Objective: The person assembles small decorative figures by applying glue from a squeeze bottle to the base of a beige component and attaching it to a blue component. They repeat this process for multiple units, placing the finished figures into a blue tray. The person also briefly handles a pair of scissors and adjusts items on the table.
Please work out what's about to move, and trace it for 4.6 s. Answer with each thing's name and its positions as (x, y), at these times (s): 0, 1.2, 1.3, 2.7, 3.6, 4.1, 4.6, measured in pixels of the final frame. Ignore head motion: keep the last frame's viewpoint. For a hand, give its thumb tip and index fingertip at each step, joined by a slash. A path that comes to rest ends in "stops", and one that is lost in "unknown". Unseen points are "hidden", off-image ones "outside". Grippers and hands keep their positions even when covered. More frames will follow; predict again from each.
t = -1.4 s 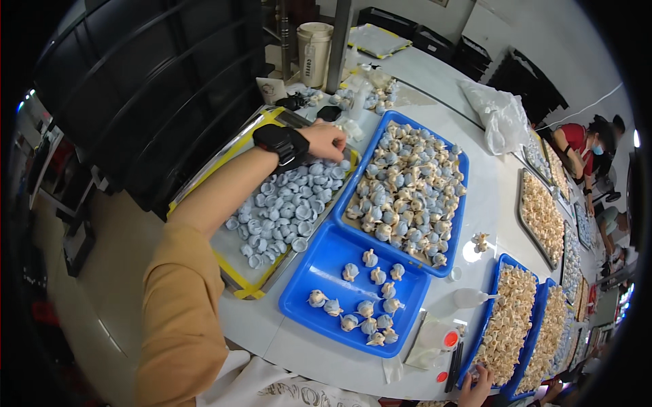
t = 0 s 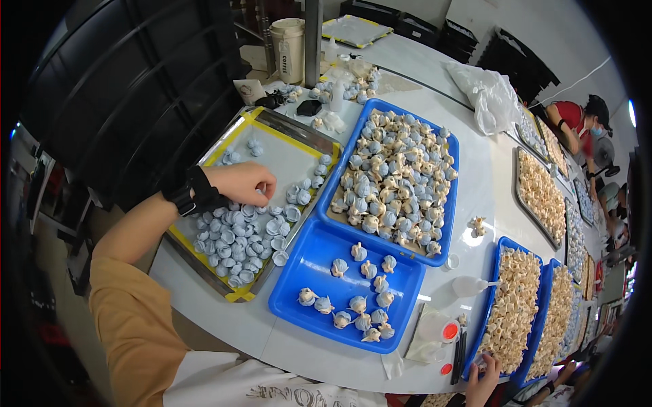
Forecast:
pile of light blue shell pieces: (244, 232) (243, 234) (243, 233) (235, 216) (236, 231) stops
left hand: (265, 202)/(267, 194) (327, 171)/(341, 155) (326, 172)/(341, 156) (268, 250)/(284, 212) (316, 167)/(327, 161) (323, 160)/(329, 155) (332, 158)/(328, 156)

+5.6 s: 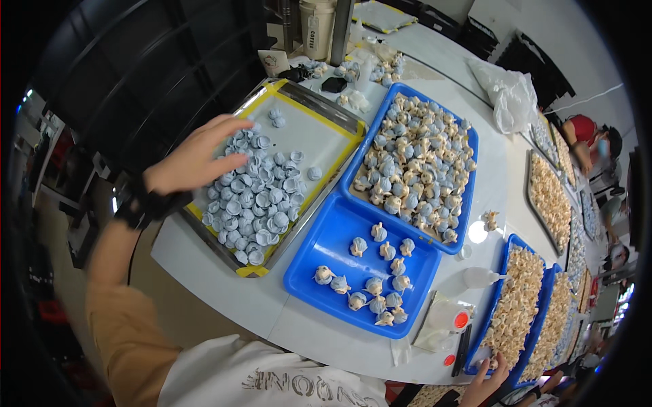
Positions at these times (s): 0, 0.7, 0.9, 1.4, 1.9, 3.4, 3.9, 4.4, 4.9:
small white packet: (273, 63) (273, 63) (273, 63) (273, 63) (273, 63) (273, 63) (276, 41) (284, 63) (283, 66)
left hand: (240, 160)/(253, 126) (228, 201)/(236, 169) (235, 167)/(241, 135) (230, 175)/(226, 152) (220, 260)/(223, 188) (267, 91)/(268, 60) (274, 35)/(269, 34) (272, 55)/(268, 50) (282, 76)/(279, 57)
right hand: (488, 362)/(499, 356) (492, 364)/(499, 356) (496, 367)/(499, 360) (478, 361)/(478, 355) (450, 355)/(456, 347) (448, 354)/(449, 345) (461, 360)/(457, 356) (461, 356)/(459, 355) (462, 355)/(461, 352)

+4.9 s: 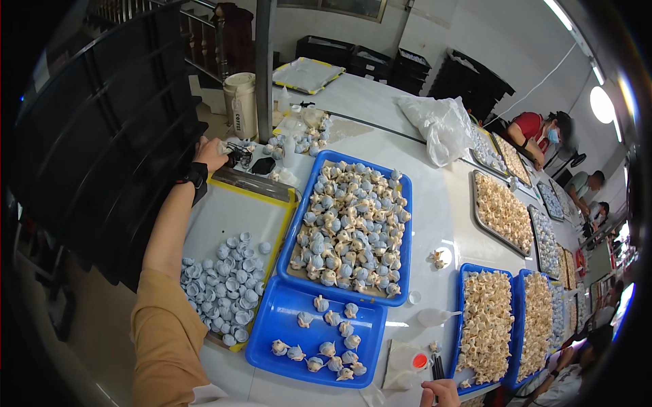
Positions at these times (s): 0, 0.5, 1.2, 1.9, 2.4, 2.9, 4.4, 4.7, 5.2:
small white packet: (222, 150) (215, 149) (172, 143) (252, 405) (247, 391) (184, 74) (257, 159) stops
keys on a black lanyard: (237, 156) (227, 158) (224, 348) outside outside (201, 117) (235, 178) stops
pile of light blue shell pieces: (222, 288) (222, 288) (222, 288) (222, 288) (222, 288) (222, 288) (222, 288) (216, 303) (218, 283)
left hand: (223, 159)/(218, 139) (210, 156)/(217, 144) (187, 127)/(211, 104) (252, 402)/outside (253, 375)/(244, 382) (188, 77)/(195, 69) (247, 186)/(252, 162) (259, 300)/(270, 253) (232, 303)/(244, 268)
right hand: (430, 388)/(429, 386) (413, 400)/(414, 395) (294, 398)/(338, 360) outside outside outside/(354, 400) outside/(371, 396) outside/(369, 404) outside/(365, 406)

